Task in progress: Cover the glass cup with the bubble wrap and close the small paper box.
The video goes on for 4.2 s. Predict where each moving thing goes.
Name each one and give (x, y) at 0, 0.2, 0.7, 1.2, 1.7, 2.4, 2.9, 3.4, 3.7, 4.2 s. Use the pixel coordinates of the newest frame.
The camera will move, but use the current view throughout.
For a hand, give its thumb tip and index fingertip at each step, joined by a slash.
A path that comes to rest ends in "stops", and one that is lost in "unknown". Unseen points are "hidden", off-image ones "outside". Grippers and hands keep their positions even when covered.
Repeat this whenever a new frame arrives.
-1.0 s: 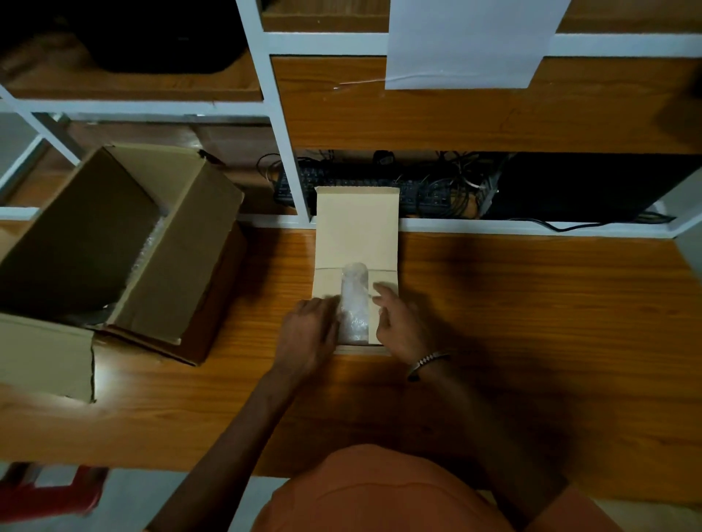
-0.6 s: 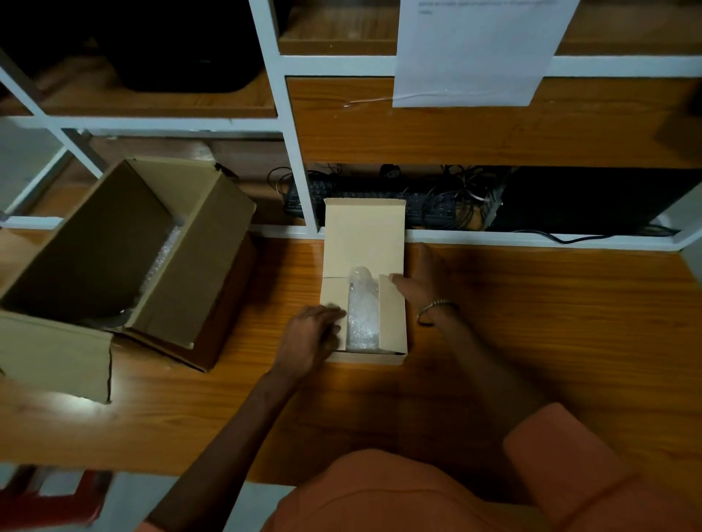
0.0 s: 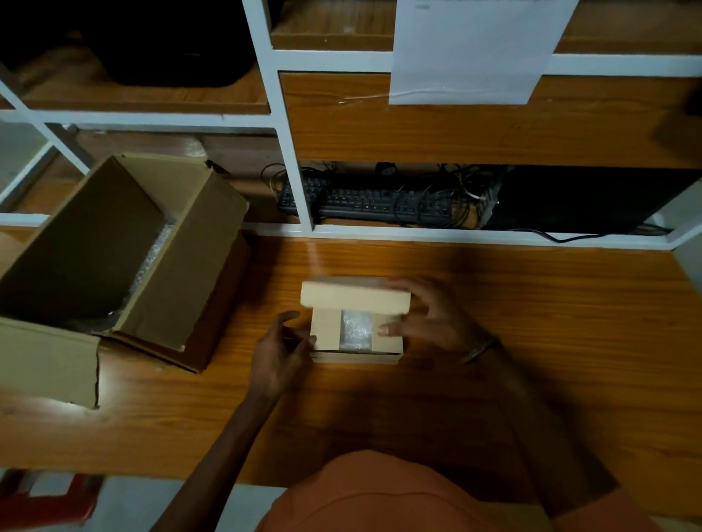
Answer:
small tan paper box: (356, 326) (356, 318) (357, 317) (357, 316) (357, 317) (357, 315) (348, 306) (345, 287) (340, 254) (341, 255)
left hand: (314, 339)/(301, 316) (298, 322)/(299, 305) (326, 349)/(321, 309) (326, 355)/(320, 314) (319, 349)/(324, 312) (318, 350)/(330, 318) (330, 344)/(322, 305) (327, 319)/(325, 286) (312, 286)/(319, 248) (307, 280)/(320, 244)
right hand: (381, 330)/(381, 286) (375, 343)/(376, 311) (375, 348)/(375, 311) (377, 356)/(377, 316) (372, 355)/(371, 311) (370, 349)/(373, 312) (381, 335)/(377, 320) (372, 317)/(367, 294) (363, 283)/(356, 260) (366, 289)/(352, 255)

